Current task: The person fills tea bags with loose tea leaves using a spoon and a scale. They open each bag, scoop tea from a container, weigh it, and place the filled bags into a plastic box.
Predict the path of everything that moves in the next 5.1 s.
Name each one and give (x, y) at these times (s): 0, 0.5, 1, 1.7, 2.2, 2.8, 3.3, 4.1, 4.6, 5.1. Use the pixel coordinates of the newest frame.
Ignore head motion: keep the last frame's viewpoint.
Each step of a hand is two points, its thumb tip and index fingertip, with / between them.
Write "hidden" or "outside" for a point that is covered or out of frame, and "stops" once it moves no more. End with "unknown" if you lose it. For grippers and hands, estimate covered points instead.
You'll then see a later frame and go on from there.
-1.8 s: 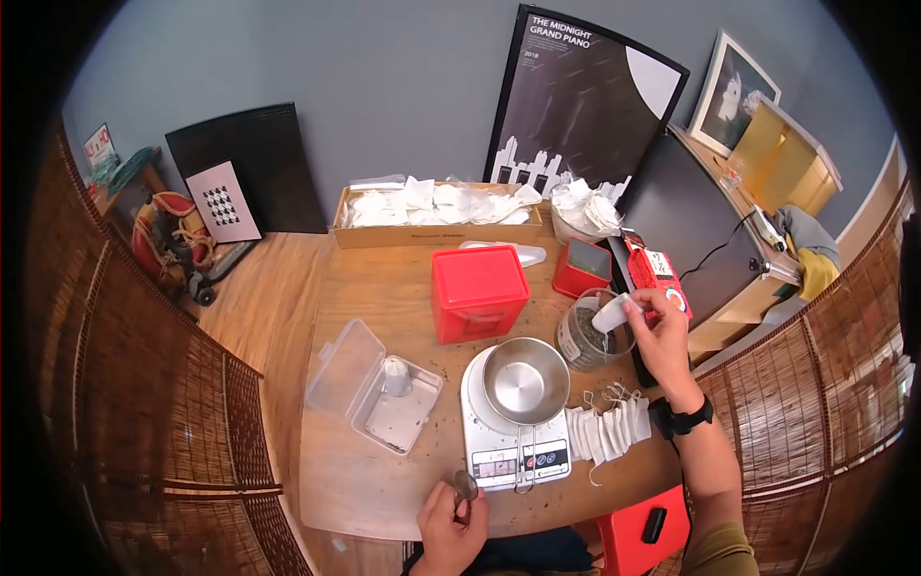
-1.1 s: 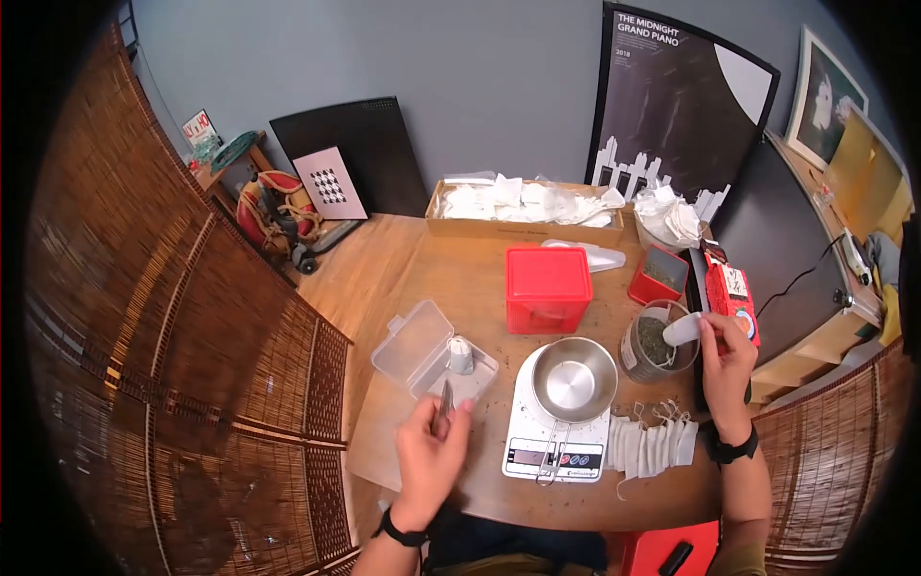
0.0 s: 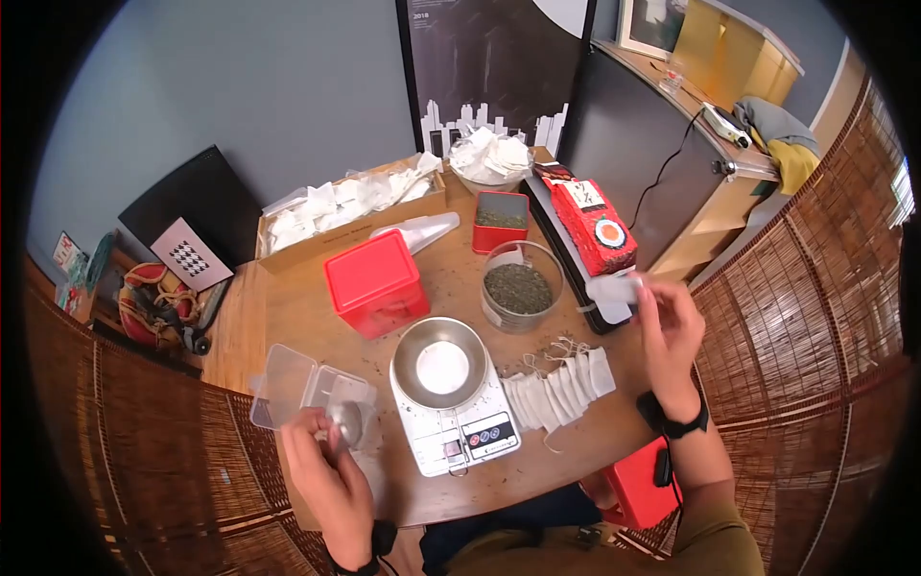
metal spoon: (343, 429) (555, 487) (549, 493) (534, 468) (515, 472) (506, 470) (488, 476) (364, 466) (369, 460) (379, 453)
white drawstring tea bag: (612, 289) (603, 366) stops
white drawstring tea bag: (350, 418) (539, 464) (539, 454) (535, 456) (538, 460) (535, 453) (539, 454) (541, 250) (537, 247) (526, 267)
left hand: (338, 436)/(330, 427) (525, 475)/(531, 463) (533, 470)/(531, 450) (512, 473)/(521, 453) (529, 467)/(530, 455) (525, 466)/(522, 462) (523, 474)/(518, 468) (405, 443)/(387, 426) (400, 444)/(386, 432) (408, 444)/(393, 432)
right hand: (637, 295)/(637, 288) (615, 404)/(613, 397) (550, 460)/(550, 448) (552, 455)/(552, 448) (546, 455)/(545, 448) (550, 453)/(551, 447) (563, 450)/(555, 427) (557, 250)/(559, 234) (546, 252)/(549, 236) (541, 257)/(543, 243)

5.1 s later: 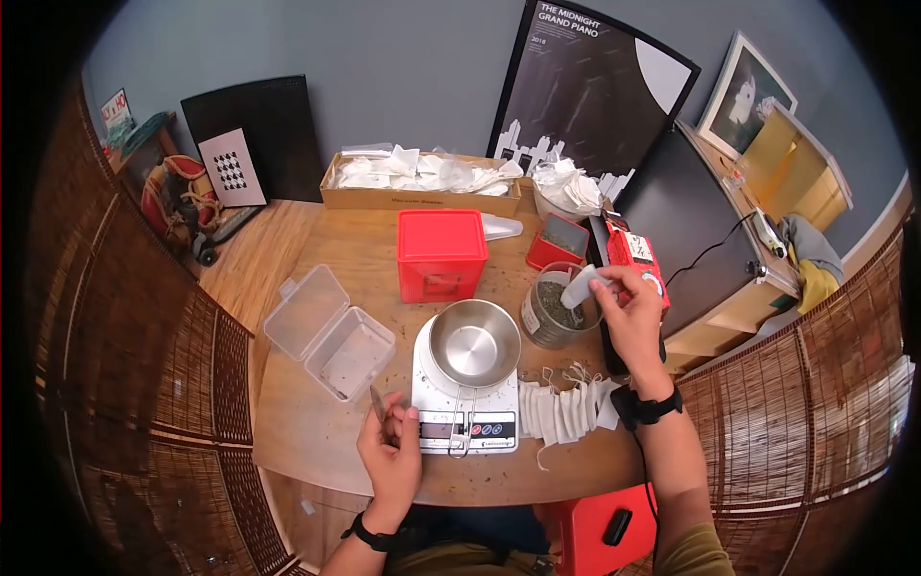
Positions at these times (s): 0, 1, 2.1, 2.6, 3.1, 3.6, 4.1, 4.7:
metal spoon: (380, 412) (392, 417) stops
white drawstring tea bag: (580, 287) (579, 286) (582, 285) (588, 285) (611, 296) (617, 405) (617, 401) (617, 396)
left hand: (413, 412)/(402, 395) (419, 414)/(406, 395) (420, 413)/(412, 398) (422, 414)/(414, 398) (425, 416)/(416, 399) (426, 417)/(420, 406) stops
right hand: (598, 281)/(603, 270) (593, 288)/(597, 277) (595, 286)/(597, 280) (612, 281)/(611, 275) (631, 306)/(630, 298) (627, 430)/(631, 423) (609, 428)/(620, 415) (628, 420)/(630, 408)

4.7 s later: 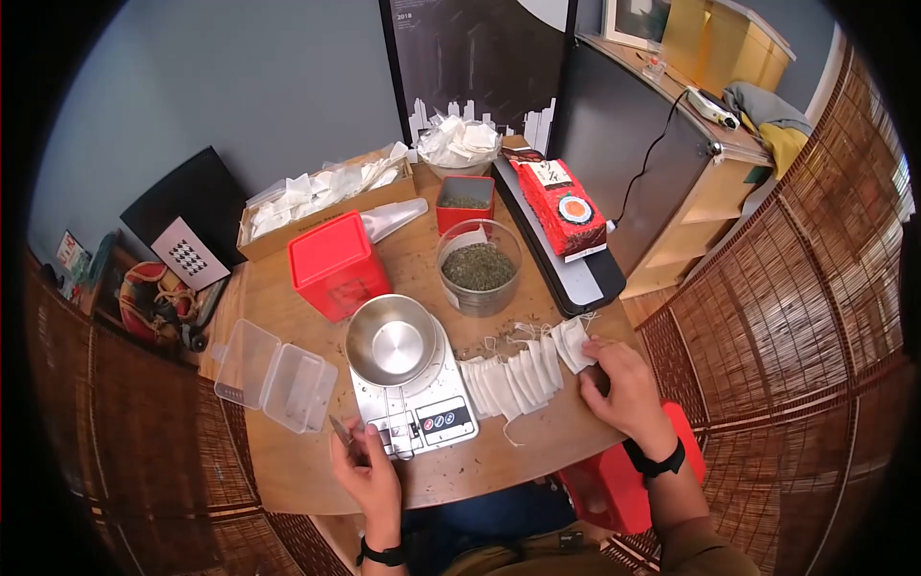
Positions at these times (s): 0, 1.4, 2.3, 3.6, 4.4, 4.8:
metal spoon: (347, 436) (365, 441) (414, 474) (426, 481) stops
white drawstring tea bag: (573, 344) (562, 366) stops
clear round tea container: (479, 268) (489, 266) (477, 287) (410, 275) (413, 275) (422, 279)
left hand: (369, 428)/(360, 419) (372, 433)/(360, 421) (424, 458)/(388, 429) (421, 456)/(399, 436) stops
right hand: (595, 367)/(592, 353) (495, 301)/(527, 287) (474, 339)/(508, 295) (421, 342)/(421, 335) (421, 338)/(425, 332) (438, 347)/(425, 333)

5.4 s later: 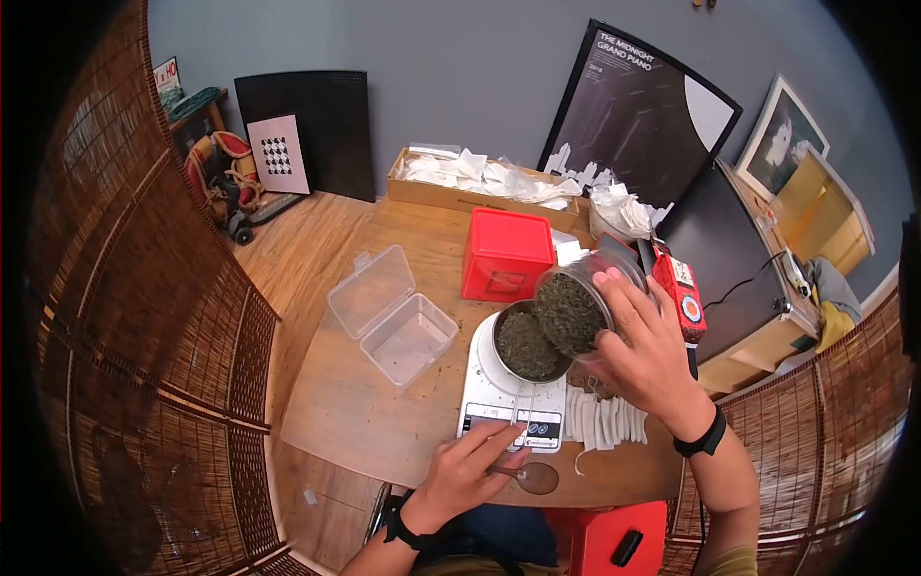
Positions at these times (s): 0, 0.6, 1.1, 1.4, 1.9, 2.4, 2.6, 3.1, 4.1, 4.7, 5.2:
clear round tea container: (589, 302) (591, 302) (595, 306) (592, 318) (591, 318) (590, 317) (593, 320) (596, 317) (640, 329) (609, 319) (598, 318)
right hand: (596, 362)/(613, 348) (597, 359)/(614, 345) (596, 362)/(612, 342) (592, 367)/(611, 327) (591, 365)/(610, 314) (596, 365)/(616, 315) (595, 368)/(618, 320) (596, 367)/(625, 320) (634, 367)/(674, 350) (607, 344)/(641, 344) (666, 415)/(671, 407)

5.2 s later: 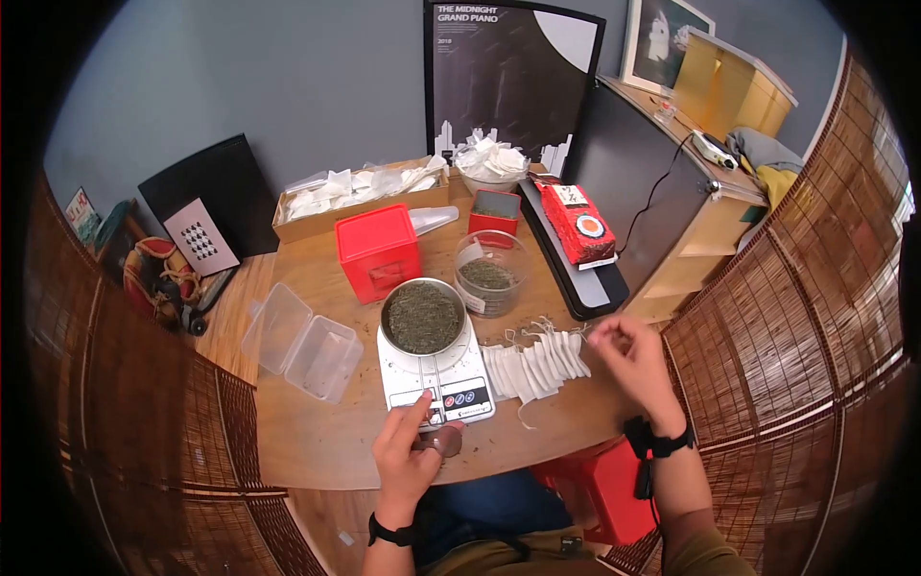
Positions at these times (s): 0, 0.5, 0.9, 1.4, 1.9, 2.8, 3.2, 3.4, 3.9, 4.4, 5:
metal spoon: (437, 444) (404, 435) (394, 437) (343, 446) (375, 395) (446, 296) (453, 307) (461, 300) (444, 316) (427, 333) (445, 314)
white drawstring tea bag: (578, 354) (585, 357) (562, 377) (411, 411) (369, 353) (390, 315) (422, 318) (417, 316) (412, 320) (419, 316) (410, 320)
left hand: (453, 429)/(431, 396) (441, 423)/(402, 392) (413, 413)/(399, 401) (405, 435)/(390, 435) (384, 374)/(367, 367) (392, 331)/(378, 301) (419, 346)/(396, 308) (446, 362)/(414, 330) (419, 341)/(417, 331) (416, 353)/(408, 339) (403, 347)/(392, 333)
right hand: (594, 341)/(599, 331) (591, 381)/(598, 377) (568, 410)/(577, 409) (437, 441)/(443, 427) (362, 417)/(364, 393) (424, 335)/(427, 304) (439, 337)/(447, 312) (441, 325)/(455, 319) (432, 340)/(443, 329) (422, 345)/(432, 334) (429, 334)/(443, 325)

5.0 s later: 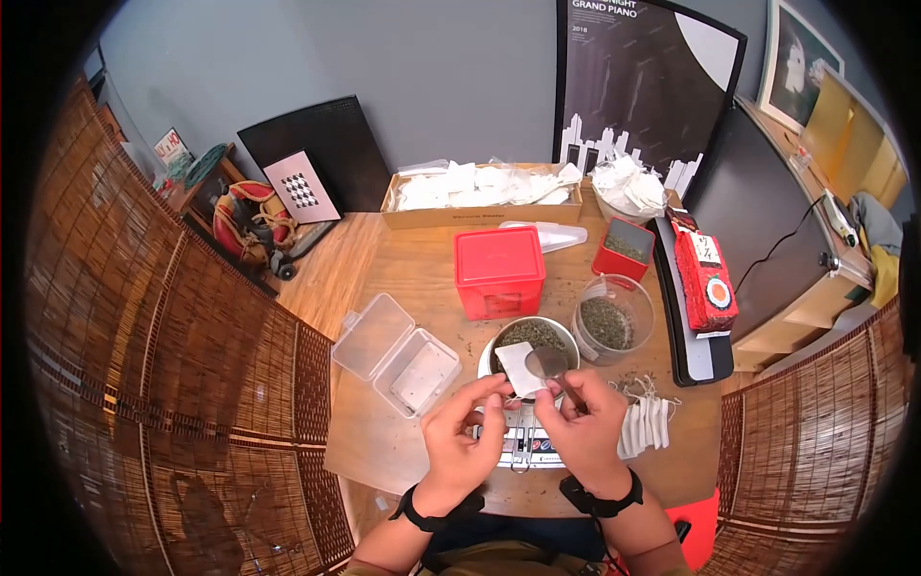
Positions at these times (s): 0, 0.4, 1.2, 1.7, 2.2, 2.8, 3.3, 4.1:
metal spoon: (560, 377) (553, 381) (528, 393) (537, 380) (595, 363) (574, 396) (575, 370) (554, 347)
white drawstring tea bag: (521, 369) (516, 370) (514, 374) (506, 381) (488, 362) (479, 360) (472, 363) (470, 364)
left hand: (508, 401)/(500, 384) (510, 408)/(505, 386) (497, 404)/(496, 385) (496, 398)/(498, 383) (458, 371)/(461, 357) (448, 370)/(451, 356) (444, 376)/(445, 361) (441, 378)/(441, 362)
right hand: (539, 393)/(555, 389) (529, 398)/(544, 398) (518, 410)/(527, 400) (521, 399)/(527, 394) (595, 400)/(593, 374) (604, 392)/(591, 390) (607, 362)/(591, 365) (574, 356)/(562, 351)

